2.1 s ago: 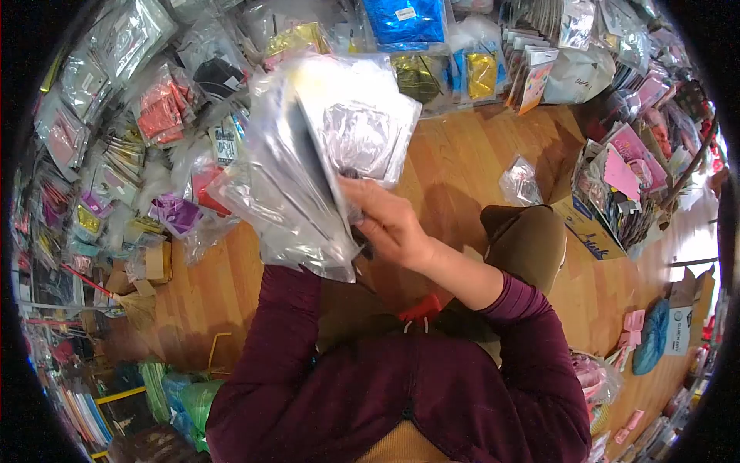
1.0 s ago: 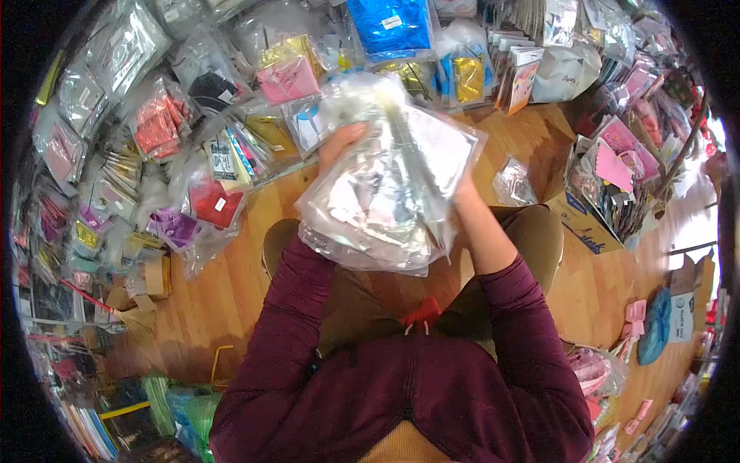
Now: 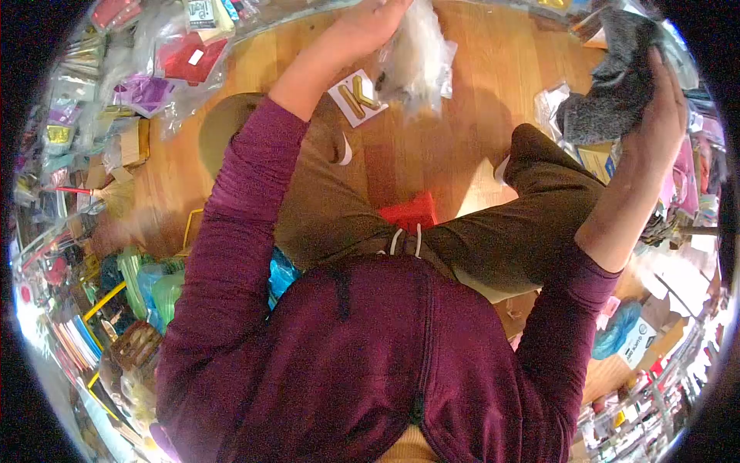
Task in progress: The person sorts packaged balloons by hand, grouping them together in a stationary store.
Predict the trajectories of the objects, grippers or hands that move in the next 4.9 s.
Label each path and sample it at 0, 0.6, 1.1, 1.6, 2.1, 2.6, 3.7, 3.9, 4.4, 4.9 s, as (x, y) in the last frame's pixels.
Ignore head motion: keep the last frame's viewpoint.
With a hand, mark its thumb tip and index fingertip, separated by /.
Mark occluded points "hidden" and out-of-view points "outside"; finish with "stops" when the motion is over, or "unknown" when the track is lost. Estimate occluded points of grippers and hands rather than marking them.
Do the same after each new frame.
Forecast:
bundle of clear plastic balloon packets on a hook: (414, 60) (434, 82) (475, 88) (479, 78) (529, 68) (629, 88) (636, 93) (639, 93) (617, 69) (598, 70)
white card with gold letter K balloon: (358, 97) (358, 97) (358, 97) (358, 97) (358, 97) (358, 97) (376, 98) (378, 85) outside outside
dark gray cloth: (613, 83) (599, 136) (516, 146) (514, 134) (553, 132) (624, 151) (627, 145) (626, 142) (613, 137) hidden
left hand: outside (423, 18)/(434, 31) (451, 5)/(485, 25) (475, 6)/(496, 5) outside (340, 81)/(334, 81) (350, 90)/(347, 87) (357, 75)/(357, 69) outside outside
right hand: (654, 53)/(646, 39) (618, 96)/(612, 91) (497, 93)/(497, 81) (494, 78)/(498, 55) (583, 68)/(580, 54) (672, 125)/(676, 115) (671, 127)/(676, 112) (674, 123)/(677, 106) (654, 85)/(656, 68) (622, 64)/(620, 35)

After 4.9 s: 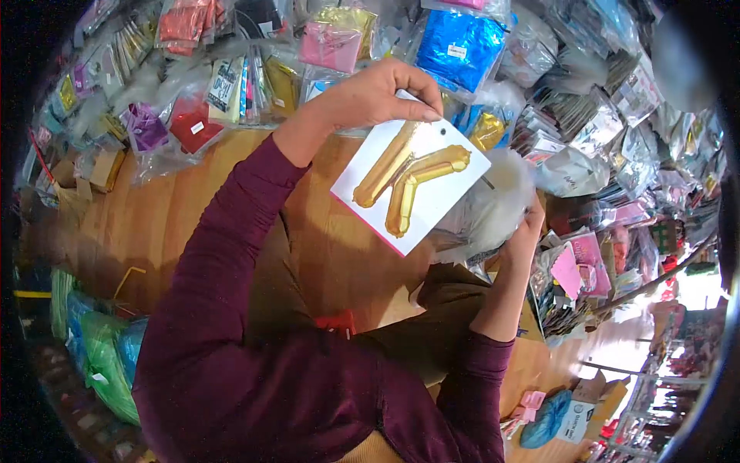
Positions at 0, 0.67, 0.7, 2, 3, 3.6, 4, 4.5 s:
bundle of clear plastic balloon packets on a hook: (488, 206) (476, 210) (476, 210) (477, 195) (469, 192) (522, 198) (525, 202) (519, 207)
white card with gold letter K balloon: (410, 176) (378, 195) (374, 194) (438, 172) (459, 210) (504, 168) (505, 177) (506, 182)
left hand: (435, 119)/(432, 117) (420, 154)/(424, 145) (420, 155)/(425, 145) (444, 125)/(461, 103) (464, 169)/(468, 159) (429, 32)/(438, 5) unknown
right hand: (506, 198)/(509, 177) (495, 204)/(498, 180) (494, 205)/(498, 180) (495, 179)/(497, 162) (478, 176)/(485, 154) (545, 188)/(550, 176) (549, 194)/(556, 181) (538, 187)/(546, 180)

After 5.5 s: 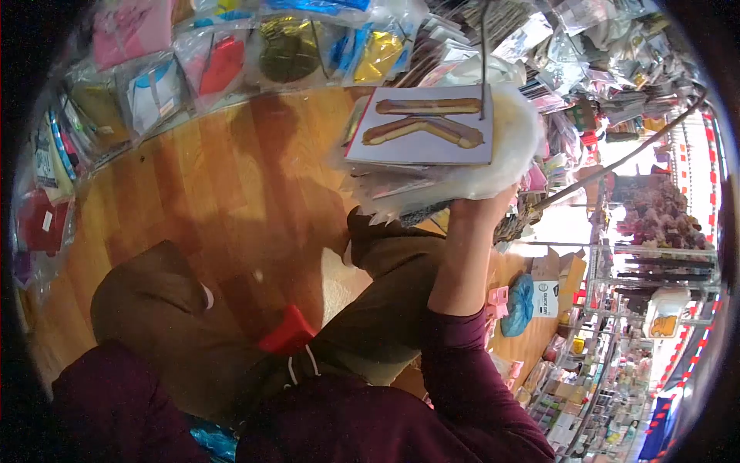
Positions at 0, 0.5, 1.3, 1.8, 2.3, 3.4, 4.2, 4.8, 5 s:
bundle of clear plastic balloon packets on a hook: (462, 168) (469, 160) (474, 161) (477, 162) (474, 159) (474, 160) stops
white card with gold letter K balloon: (423, 125) (433, 122) (438, 123) (442, 124) (439, 122) stops
dark gray cloth: (422, 214) (435, 212) stops

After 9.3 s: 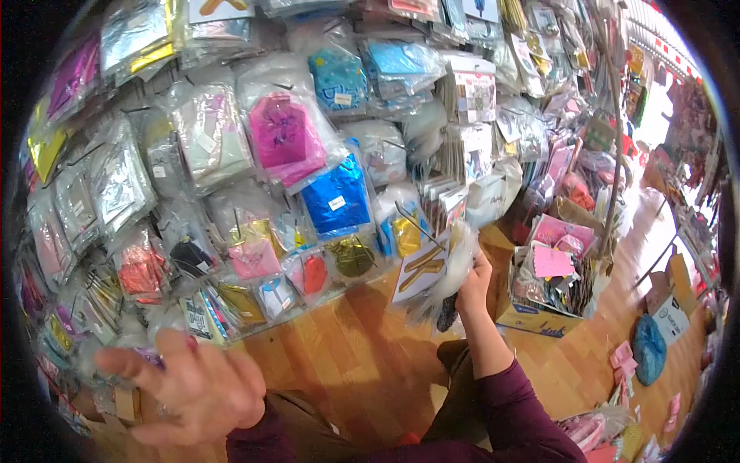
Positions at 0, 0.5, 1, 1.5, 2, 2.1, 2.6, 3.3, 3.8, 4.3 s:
bundle of clear plastic balloon packets on a hook: (449, 275) (451, 275) (453, 275) (455, 275) (456, 275) (456, 275) (454, 275) (416, 294) (393, 309) (389, 313)
white card with gold letter K balloon: (421, 271) (423, 269) (427, 269) (428, 272) (429, 271) (430, 271) (429, 271) (390, 301) (369, 326) (365, 331)
dark gray cloth: (447, 314) (449, 313) (452, 313) (453, 315) (455, 314) (455, 314) (454, 315) (432, 332) (416, 345) (413, 345)
left hand: (146, 447)/(101, 336) (287, 288)/(302, 249) (325, 286)/(328, 277) (328, 303)/(327, 292) (335, 313)/(331, 295) (335, 314)/(331, 296) (335, 318)/(331, 298) (342, 301)/(348, 284) (349, 295)/(367, 295) (336, 291)/(361, 304)
right hand: (457, 251)/(456, 240) (460, 251)/(459, 240) (462, 254)/(462, 241) (464, 256)/(464, 242) (466, 254)/(465, 242) (466, 253)/(465, 241) (464, 254)/(465, 241) (419, 276)/(415, 262) (391, 295)/(387, 283) (388, 302)/(385, 288)

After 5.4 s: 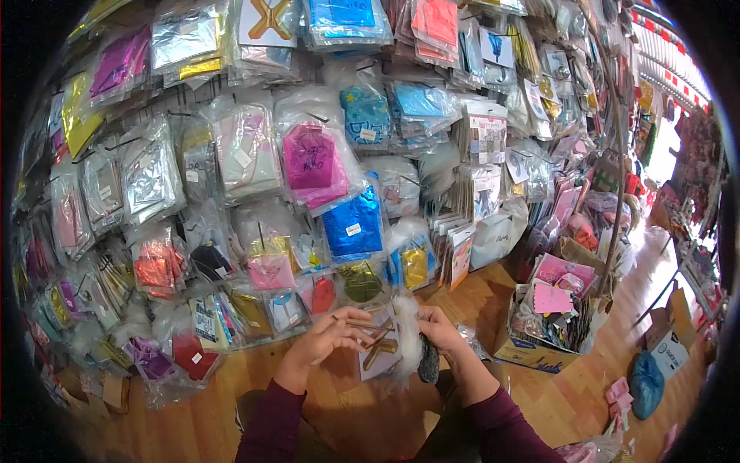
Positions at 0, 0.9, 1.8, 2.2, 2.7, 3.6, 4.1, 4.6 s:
bundle of clear plastic balloon packets on a hook: (404, 340) (413, 358) (401, 359) (406, 353) (407, 359) (402, 357) (399, 359) (395, 357)
white card with gold letter K balloon: (379, 345) (400, 386) (391, 386) (396, 379) (398, 386) (399, 385) (398, 386) (393, 382)
dark gray cloth: (429, 362) (449, 372) (433, 377) (444, 367) (445, 370) (445, 371) (440, 372) (433, 374)
left hand: (342, 316)/(367, 316) (377, 350)/(400, 361) (383, 355)/(395, 361) (380, 351)/(390, 354) (393, 371)/(401, 379) (393, 367)/(399, 377) (392, 364)/(390, 380) (389, 362)/(396, 372)
right hand: (408, 324)/(401, 323) (413, 352)/(416, 346) (399, 352)/(395, 346) (414, 344)/(412, 340) (413, 350)/(414, 345) (405, 347)/(409, 344) (400, 346)/(404, 344) (396, 343)/(404, 344)

